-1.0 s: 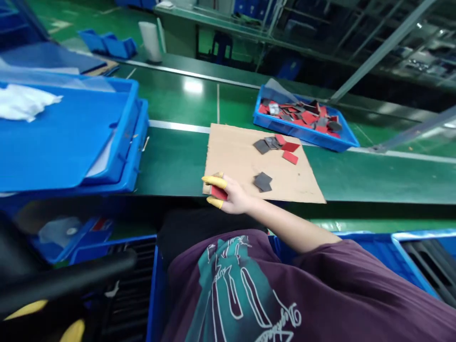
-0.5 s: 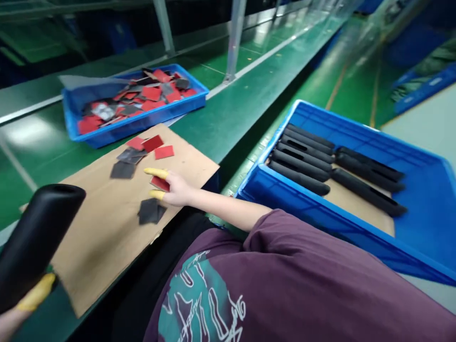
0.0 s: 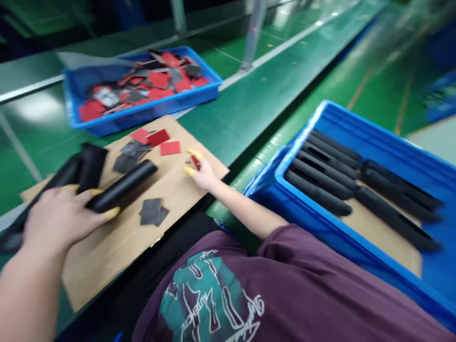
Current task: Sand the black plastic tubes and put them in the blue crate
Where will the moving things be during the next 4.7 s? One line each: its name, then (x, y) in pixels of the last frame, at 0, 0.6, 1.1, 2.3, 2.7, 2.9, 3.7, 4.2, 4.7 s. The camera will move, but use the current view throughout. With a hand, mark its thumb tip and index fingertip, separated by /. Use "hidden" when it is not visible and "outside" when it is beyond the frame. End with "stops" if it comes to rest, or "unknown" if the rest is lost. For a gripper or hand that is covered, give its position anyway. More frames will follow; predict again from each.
black plastic tube: hidden (118, 209) (130, 213) (126, 259) (113, 253) (116, 230) (123, 237) stops
red and gray sanding pad: (195, 162) (180, 170) (168, 175) (142, 190) (132, 196) (140, 182) (142, 193) (138, 195) (134, 200)
right hand: (176, 169)/(181, 152) (165, 181)/(171, 163) (154, 188)/(160, 169) (128, 198)/(135, 184) (118, 216)/(120, 192) (128, 200)/(133, 182) (142, 206)/(141, 202) (140, 203)/(141, 201) (137, 204)/(135, 203)

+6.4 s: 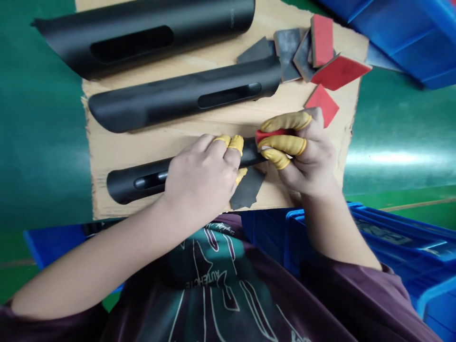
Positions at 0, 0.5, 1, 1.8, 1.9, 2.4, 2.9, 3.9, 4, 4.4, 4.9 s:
black plastic tube: (189, 168) (189, 167) (188, 167) (186, 169) (188, 168) (185, 169) (190, 167) hidden (95, 215) (187, 170) (186, 157)
red and gray sanding pad: (273, 139) (276, 134) (276, 136) (257, 133) (264, 142) (256, 141) (353, 129) (315, 165) (309, 153) (294, 143) (295, 148)
left hand: (229, 169)/(226, 166) (229, 169)/(227, 167) (228, 169)/(227, 166) (229, 167)/(226, 166) (231, 167)/(227, 164) (232, 168)/(229, 165) (229, 169)/(229, 155) unknown
right hand: (262, 154)/(254, 150) (261, 152)/(256, 148) (264, 156)/(256, 152) (260, 155)/(255, 151) (259, 155)/(254, 152) (260, 162)/(255, 156) (329, 148)/(329, 136) (302, 174)/(341, 97) (283, 169)/(315, 101) (267, 150)/(281, 114) (306, 141)/(288, 115)

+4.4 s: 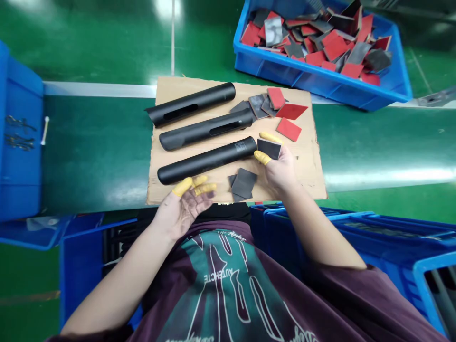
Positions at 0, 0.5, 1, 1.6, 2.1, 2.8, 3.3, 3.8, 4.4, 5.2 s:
black plastic tube: (207, 160) (205, 164) (204, 168) stops
red and gray sanding pad: (269, 149) (269, 151) (261, 149) (263, 146) (265, 156) (286, 155) (266, 157) (255, 158) (251, 162) (256, 156)
left hand: (199, 180)/(205, 185) (226, 166)/(221, 151) (239, 165)/(236, 154) (240, 165)/(234, 155) (239, 167)/(235, 157) (241, 166)/(235, 156) (240, 166)/(236, 154) (221, 171)/(223, 160) stops
right hand: (253, 154)/(259, 135) (269, 144)/(263, 135) (251, 147)/(258, 135) (253, 144)/(259, 142) (251, 142)/(258, 142) (274, 148)/(280, 146) (257, 152)/(264, 147) (247, 154)/(252, 147) (246, 156)/(246, 151) (244, 155)/(242, 151)

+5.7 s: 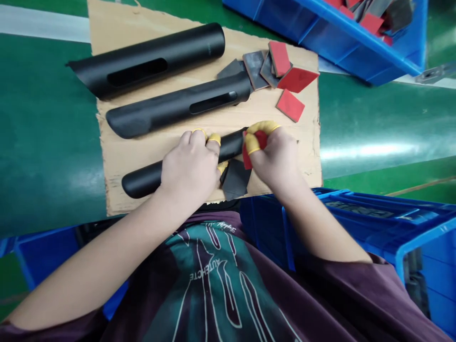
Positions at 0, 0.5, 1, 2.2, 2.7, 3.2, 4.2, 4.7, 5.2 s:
red and gray sanding pad: (254, 147) (240, 162) (232, 165) (251, 151) (243, 156) (240, 156) (255, 141) (276, 126) (210, 100)
left hand: (209, 166)/(212, 154) (210, 163)/(214, 154) (210, 161)/(211, 153) (211, 163)/(211, 150) (210, 162)/(210, 149) (208, 162)/(208, 148) (208, 160)/(206, 146) stops
right hand: (239, 145)/(236, 141) (235, 149)/(235, 146) (238, 146)/(239, 143) (240, 143)/(249, 145) (236, 142)/(249, 146) (237, 140)/(249, 146) (245, 135)/(247, 123) (247, 149)/(260, 116) (255, 138)/(247, 126)

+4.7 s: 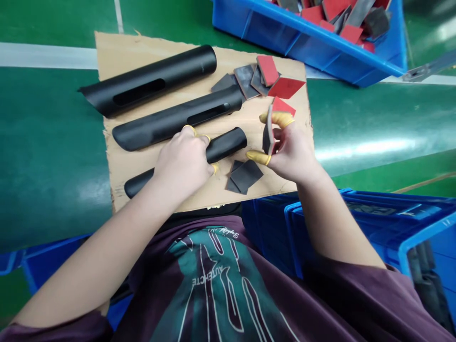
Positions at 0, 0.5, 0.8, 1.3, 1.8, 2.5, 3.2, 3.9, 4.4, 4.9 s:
red and gray sanding pad: (269, 131) (205, 111) (213, 118) (208, 122) (258, 113) (236, 139) (239, 146) (232, 144) (229, 149) (246, 129)
right hand: (243, 154)/(253, 122) (250, 143)/(241, 132) (222, 127)/(225, 113) (210, 126)/(220, 110) (267, 109)/(260, 118) (217, 159)/(231, 121) (226, 156)/(223, 141) (227, 152)/(221, 141) (226, 148)/(221, 138) (230, 146)/(226, 135)

